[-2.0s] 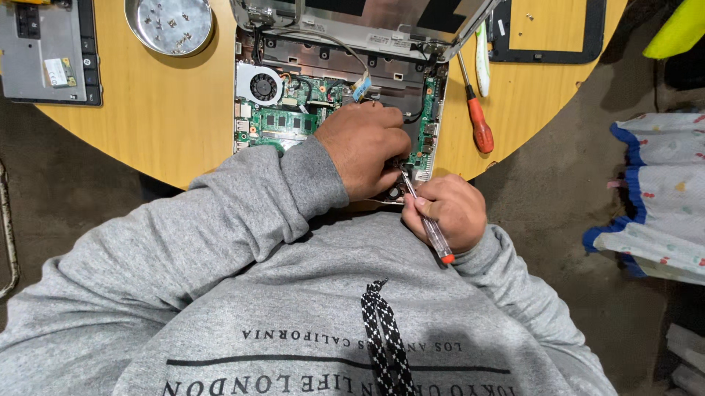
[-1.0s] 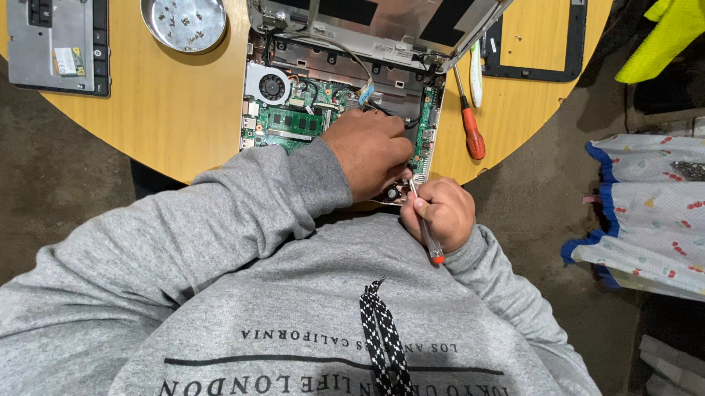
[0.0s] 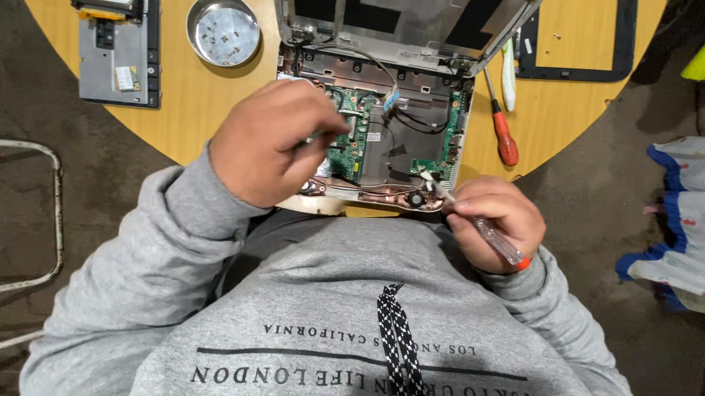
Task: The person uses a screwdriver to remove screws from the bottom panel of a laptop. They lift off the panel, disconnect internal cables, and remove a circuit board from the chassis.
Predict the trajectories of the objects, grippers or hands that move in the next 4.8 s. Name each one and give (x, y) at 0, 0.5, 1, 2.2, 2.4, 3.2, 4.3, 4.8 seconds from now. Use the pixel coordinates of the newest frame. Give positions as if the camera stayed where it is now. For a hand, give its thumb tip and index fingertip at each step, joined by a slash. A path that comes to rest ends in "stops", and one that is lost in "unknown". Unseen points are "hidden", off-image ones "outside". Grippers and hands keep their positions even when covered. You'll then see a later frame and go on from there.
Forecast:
clear screwdriver with orange cap: (489, 233) (403, 202) (399, 202) (495, 216) (516, 224) (513, 208) (516, 202) (515, 201)
black cable with connectors: (380, 186) hidden hidden (384, 186) (396, 182) (396, 185) hidden (177, 29)
left hand: (326, 137)/(347, 131) (327, 180)/(322, 170) (326, 175)/(323, 171) (351, 177)/(338, 176) (356, 180)/(345, 176) (362, 189)/(349, 182) (238, 127)/(258, 119) (167, 86)/(163, 81)
right hand: (450, 214)/(457, 206) (369, 193)/(363, 189) (364, 194)/(358, 196) (463, 206)/(458, 191) (481, 213)/(478, 196) (488, 191)/(478, 181) (501, 186)/(491, 179) (499, 186)/(489, 177)

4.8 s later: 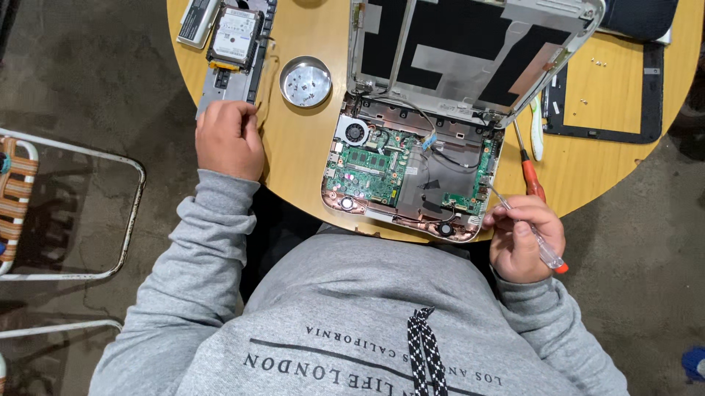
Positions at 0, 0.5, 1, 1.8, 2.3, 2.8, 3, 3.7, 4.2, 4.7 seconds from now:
clear screwdriver with orange cap: (536, 239) (537, 242) (531, 240) (521, 233) (451, 175) (447, 176) (444, 177) (447, 175) (449, 175) (447, 184)
left hand: (254, 118)/(252, 114) (265, 133)/(258, 119) (337, 193)/(339, 180) (324, 188)/(330, 162) (344, 182)/(345, 162) (397, 160)/(388, 141) (404, 163)/(388, 138) (405, 149)/(387, 138) (407, 146)/(387, 138) (395, 147)/(389, 139)
right hand: (521, 223)/(512, 215) (517, 224)/(510, 215) (514, 231)/(510, 219) (494, 214)/(494, 209) (422, 165)/(417, 160) (420, 164)/(413, 161) (419, 165)/(411, 163) (420, 164)/(413, 163) (422, 163)/(415, 163) (418, 174)/(413, 171)

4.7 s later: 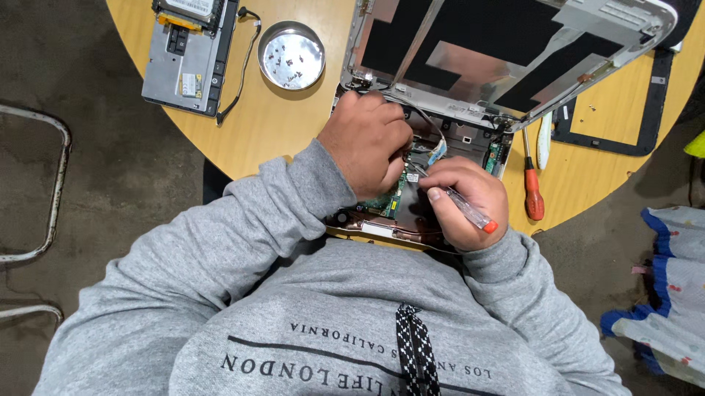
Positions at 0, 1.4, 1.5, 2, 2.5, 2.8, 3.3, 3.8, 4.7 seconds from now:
clear screwdriver with orange cap: (460, 204) (466, 205) (465, 206) (459, 209) (415, 186) (408, 190) (403, 199) (394, 208) (404, 212)
left hand: (403, 154)/(396, 144) (391, 118)/(399, 114) (355, 101)/(368, 95) (344, 150)/(351, 125) (345, 149)/(352, 131) (342, 145)/(355, 133) (365, 162)/(355, 140) (371, 158)/(353, 141) (367, 160)/(368, 146)
right hand: (429, 189)/(423, 185) (437, 190)/(429, 183) (438, 193)/(430, 184) (425, 198)/(420, 183) (386, 176)/(381, 166) (381, 179)/(381, 167) (376, 176)/(382, 174) (375, 177)/(379, 175) (382, 180)/(389, 184)

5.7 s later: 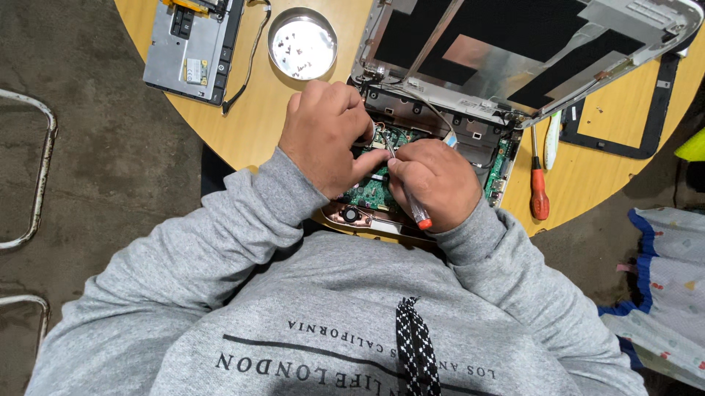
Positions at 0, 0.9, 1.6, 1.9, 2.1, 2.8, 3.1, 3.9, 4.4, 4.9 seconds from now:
clear screwdriver with orange cap: (411, 198) (409, 194) (410, 195) (409, 198) (408, 196) (408, 198) (408, 195) (577, 194) (555, 257) (531, 241)
left hand: (383, 153)/(362, 140) (383, 154)/(359, 140) (386, 154)/(361, 139) (390, 152)/(360, 138) (394, 145)/(361, 137) (346, 131)/(357, 86) (318, 124)/(343, 82) (325, 133)/(351, 122) (342, 144)/(357, 128) (361, 152)/(361, 138)
right hand: (391, 170)/(391, 167) (386, 171)/(388, 168) (386, 166)/(393, 170) (385, 169)/(391, 169) (391, 160)/(396, 166) (390, 171)/(395, 168) (393, 171)/(397, 163) (534, 165)/(548, 153) (526, 232)/(539, 236) (527, 239)/(523, 221)

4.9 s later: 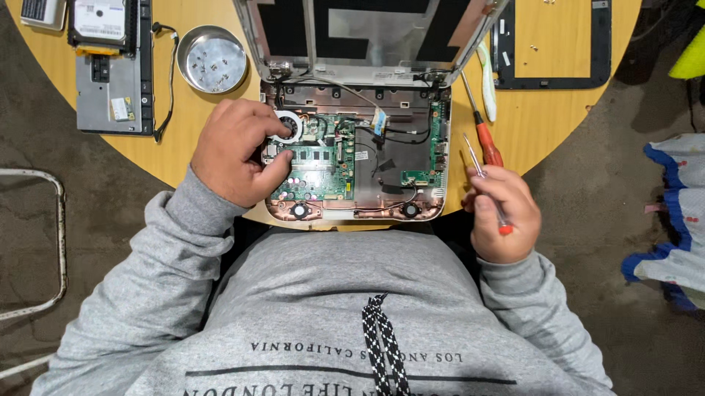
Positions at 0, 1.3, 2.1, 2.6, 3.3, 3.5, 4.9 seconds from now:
clear screwdriver with orange cap: (492, 198) (454, 174) (452, 181) (461, 183) (450, 172) stops
red-handled screwdriver: (486, 139) (486, 139) (486, 139) (486, 139) (486, 139) (490, 140) (516, 230)
left hand: (292, 149)/(286, 135) (290, 147)/(283, 138) (343, 202)/(340, 142) (350, 195)/(348, 151) (331, 187)/(324, 147) (319, 191)/(312, 159) (315, 177)/(309, 164)
right hand: (478, 197)/(473, 180) (431, 193)/(452, 151) (450, 186)/(455, 163) (451, 192)/(458, 169) (480, 173)/(502, 144) (489, 164)/(504, 143) (532, 246)/(556, 216)

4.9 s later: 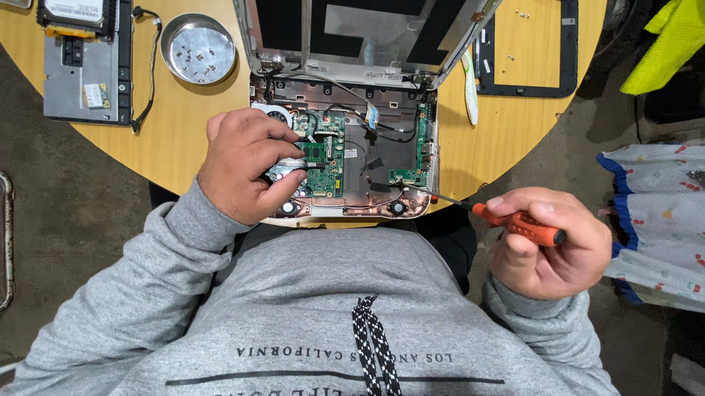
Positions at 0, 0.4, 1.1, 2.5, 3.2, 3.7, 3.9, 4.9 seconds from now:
red-handled screwdriver: (504, 219) (500, 247) (504, 225) (498, 193) (528, 181) (522, 182) (517, 182) (474, 158)
left hand: (305, 171)/(299, 158) (305, 172)/(299, 157) (304, 171)/(300, 158) (306, 171)/(299, 158) (309, 169)/(302, 156) (357, 193)/(361, 177) (379, 193)/(401, 163) (395, 198)/(397, 169)
right hand: (517, 235)/(538, 207) (495, 282)/(527, 260) (512, 249)/(531, 219) (526, 206)/(514, 197) (566, 178)/(535, 164) (544, 183)/(528, 169) (533, 201)/(511, 174) (523, 168)/(479, 162)

